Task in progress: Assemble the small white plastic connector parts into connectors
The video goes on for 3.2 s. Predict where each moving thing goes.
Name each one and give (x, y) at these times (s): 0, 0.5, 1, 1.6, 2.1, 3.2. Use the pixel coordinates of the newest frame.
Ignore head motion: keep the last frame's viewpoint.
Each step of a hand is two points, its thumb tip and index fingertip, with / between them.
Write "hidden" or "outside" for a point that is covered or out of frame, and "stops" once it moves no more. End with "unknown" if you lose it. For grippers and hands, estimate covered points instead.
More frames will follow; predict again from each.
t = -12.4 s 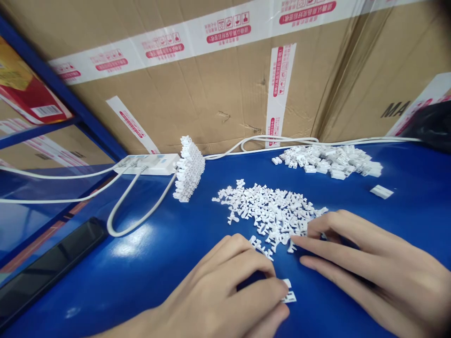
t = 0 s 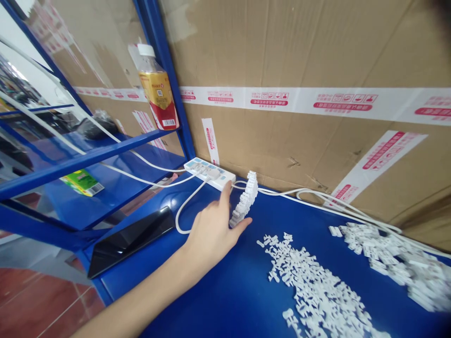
small white plastic connector: hidden (293, 238) (252, 170) (253, 172) (251, 176) (246, 177)
left hand: (244, 219)/(230, 182) (235, 187)/(234, 173) (226, 155)/(242, 161) (240, 163)/(254, 167) (240, 163)/(260, 172) (236, 161)/(255, 169)

